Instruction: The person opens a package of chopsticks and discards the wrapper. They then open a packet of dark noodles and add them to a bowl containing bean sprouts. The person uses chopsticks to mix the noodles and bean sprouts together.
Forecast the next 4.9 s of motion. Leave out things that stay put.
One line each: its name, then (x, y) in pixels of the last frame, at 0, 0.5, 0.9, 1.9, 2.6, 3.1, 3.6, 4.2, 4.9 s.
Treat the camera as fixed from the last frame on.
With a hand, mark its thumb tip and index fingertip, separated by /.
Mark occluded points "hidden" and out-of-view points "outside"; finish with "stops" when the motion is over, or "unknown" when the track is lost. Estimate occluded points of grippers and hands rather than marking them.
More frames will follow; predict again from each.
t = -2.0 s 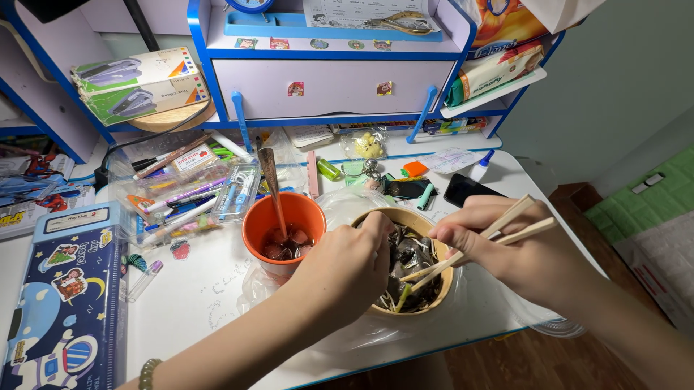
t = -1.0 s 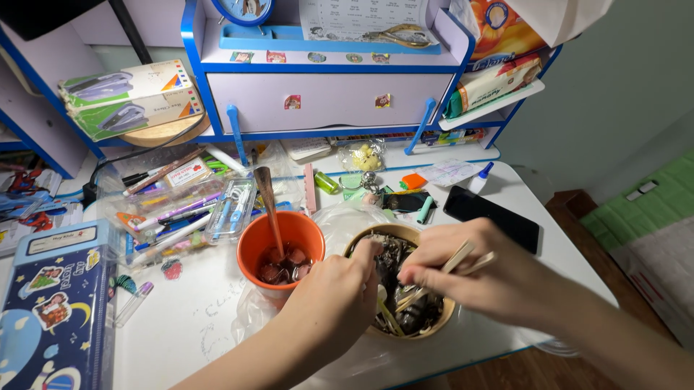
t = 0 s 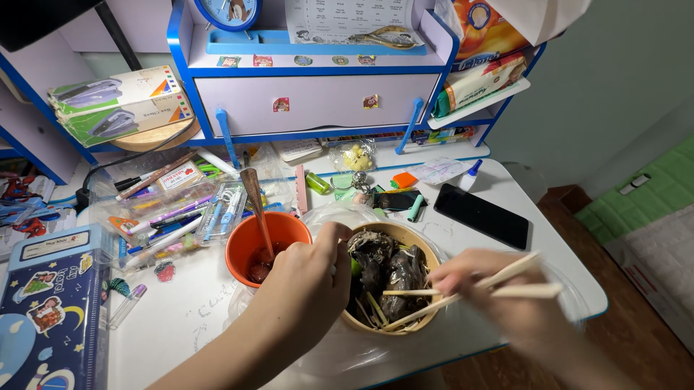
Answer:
pair of wooden chopsticks: (468, 292) (410, 333) (417, 336) (420, 326) (472, 327) (515, 310) (489, 331) (492, 295) (507, 294)
dark chicken piece: (406, 280) (406, 280) (403, 280) (400, 288) (396, 274) (412, 266) (396, 271) (399, 279) (388, 256)
noodles with bean sprouts and herbs: (377, 310) (382, 308) (376, 309) (378, 318) (384, 316) (382, 313) (375, 320) (383, 326) (383, 326)
left hand: (345, 249)/(342, 245) (344, 252)/(342, 248) (347, 252)/(345, 251) (359, 252)/(357, 249) (361, 230)/(357, 235) (368, 252)/(362, 260) (366, 247)/(364, 253) (342, 226)/(349, 234) (342, 222)/(350, 223)
right hand: (458, 284)/(436, 287) (421, 375)/(438, 366) (439, 367)/(439, 358) (432, 359)/(428, 341) (454, 323)/(441, 310) (517, 313)/(496, 286) (476, 325)/(462, 303) (489, 275)/(486, 255) (516, 281)/(505, 265)

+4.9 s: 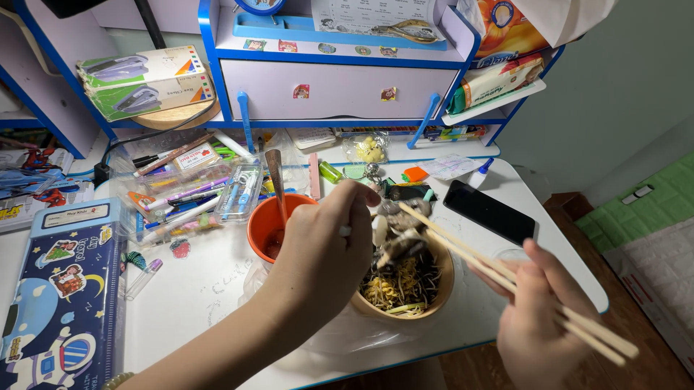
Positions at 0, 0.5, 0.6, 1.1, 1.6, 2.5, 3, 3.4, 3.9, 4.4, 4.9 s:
pair of wooden chopsticks: (518, 284) (516, 313) (506, 297) (526, 276) (539, 262) (572, 267) (468, 330) (527, 344) (461, 334) (446, 309) (508, 304)
white plastic spoon: (375, 229) (390, 265) (391, 266) (391, 269) (396, 252) hidden hidden hidden hidden hidden (370, 259)
dark chicken piece: (403, 241) (414, 276) (416, 278) (422, 265) (417, 287) (429, 280) (424, 269) (409, 266) (411, 263) (407, 265) (404, 267)
left hand: (366, 201)/(373, 203) (385, 228)/(390, 233) (385, 230)/(391, 238) (390, 236)/(389, 236) (390, 220)/(396, 224) (416, 234)/(407, 240) (407, 230)/(399, 235) (390, 232)/(382, 243) (392, 251)/(385, 259) (390, 249)/(380, 261) (388, 250)/(381, 254)
right hand: (529, 272)/(519, 255) (518, 300)/(508, 283) (511, 287)/(496, 271) (513, 256)/(494, 245) (520, 248)/(500, 238) (569, 240)/(552, 229) (489, 372)/(476, 347) (518, 337)/(501, 311) (443, 333)/(435, 309) (426, 300)/(414, 286) (506, 285)/(490, 276)

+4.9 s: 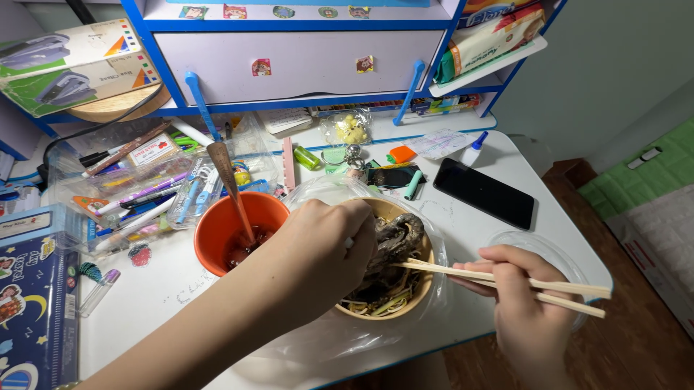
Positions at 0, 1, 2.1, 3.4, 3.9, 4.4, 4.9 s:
pair of wooden chopsticks: (504, 284) (506, 303) (483, 228) (470, 293) (461, 324) (459, 304) (462, 286)
white plastic spoon: (349, 245) (372, 247) (313, 213) stops
dark chicken piece: (393, 249) (410, 252) (389, 242) (406, 241) (413, 248) (407, 242) (394, 231)
left hand: (369, 234)/(362, 239) (390, 235)/(369, 238) (332, 195)/(326, 167) (380, 234)/(380, 216) (396, 233)/(390, 218) (384, 237)/(381, 223) (387, 236)/(373, 210)
right hand: (503, 264)/(485, 255) (493, 279)/(476, 268) (473, 212)/(457, 210) (453, 281)/(444, 270) (429, 302)/(430, 289) (435, 284)/(435, 278) (460, 266)/(449, 267)

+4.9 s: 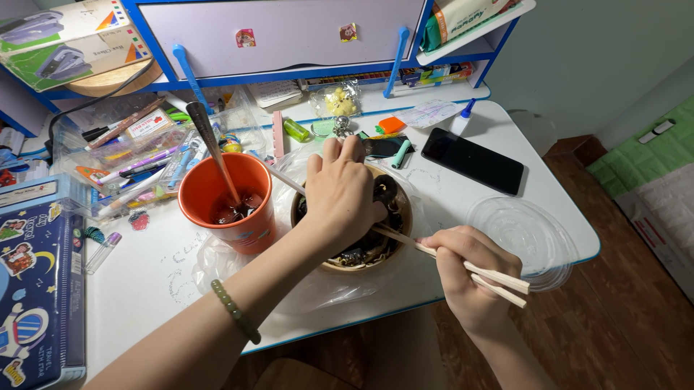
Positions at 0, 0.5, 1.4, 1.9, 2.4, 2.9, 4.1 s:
pair of wooden chopsticks: (450, 260) (476, 257) (487, 261) (294, 324) (276, 306) (277, 300) (277, 300)
dark chicken piece: (382, 206) (380, 205) (372, 200) (372, 200) (371, 199) (371, 194) (376, 200)
left hand: (376, 212)/(362, 186) (374, 211)/(362, 203) (364, 201)/(353, 176) (367, 208)/(356, 175) (366, 205)/(352, 177) (367, 202)/(354, 190) (373, 189)/(345, 166)
right hand: (445, 239)/(434, 239) (478, 242)/(463, 234) (496, 228)/(475, 236) (277, 313)/(286, 296) (292, 295)/(284, 282) (377, 214)/(389, 204) (381, 214)/(393, 213)

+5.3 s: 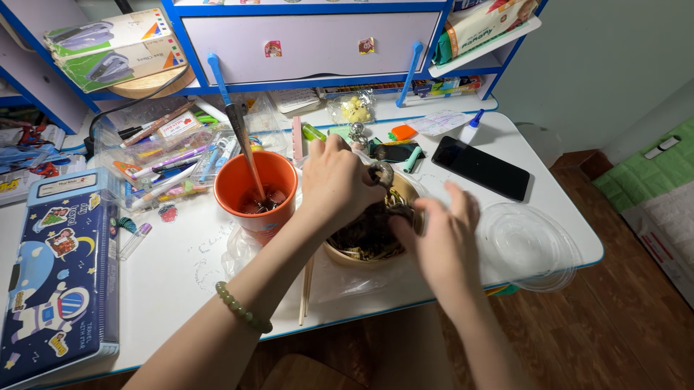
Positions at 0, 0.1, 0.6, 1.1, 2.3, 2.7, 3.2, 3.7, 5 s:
dark chicken piece: (385, 204) (382, 201) (371, 211) (371, 221) (365, 222) (361, 222) (360, 223) (370, 228) (348, 223)
left hand: (379, 195)/(366, 179) (385, 201)/(373, 190) (358, 230)/(347, 209) (359, 213)/(350, 205) (356, 216)/(355, 207) (351, 207)/(347, 196) (372, 227)/(348, 190) (361, 219)/(357, 208) (347, 238)/(343, 217)
right hand: (395, 223)/(416, 205) (403, 216)/(408, 178) (384, 219)/(367, 200) (385, 225)/(382, 206) (381, 222)/(384, 207) (374, 215)/(381, 205) (371, 215)/(378, 210) (379, 223)/(386, 209) (381, 229)/(379, 212)

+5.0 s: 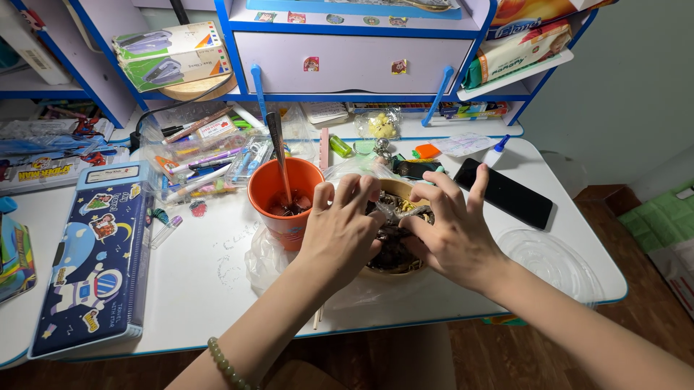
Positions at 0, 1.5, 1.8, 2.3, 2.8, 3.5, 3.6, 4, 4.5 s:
dark chicken piece: (391, 230) (400, 223) (391, 223) (406, 229) (406, 229) (406, 229) (406, 229) hidden hidden
left hand: (375, 246)/(373, 226) (384, 240)/(364, 212) (369, 211)/(349, 195) (391, 214)/(372, 196) (390, 205)/(372, 192) (472, 185)/(480, 152) (517, 194)/(529, 154) (629, 342)/(652, 326) (465, 384)/outside
right hand: (408, 240)/(407, 223) (414, 207)/(412, 202) (420, 227)/(418, 217) (427, 246)/(436, 232) (424, 229)/(431, 216) (498, 204)/(497, 177) (561, 206)/(555, 180) (608, 294)/(600, 276) (478, 305)/(490, 288)

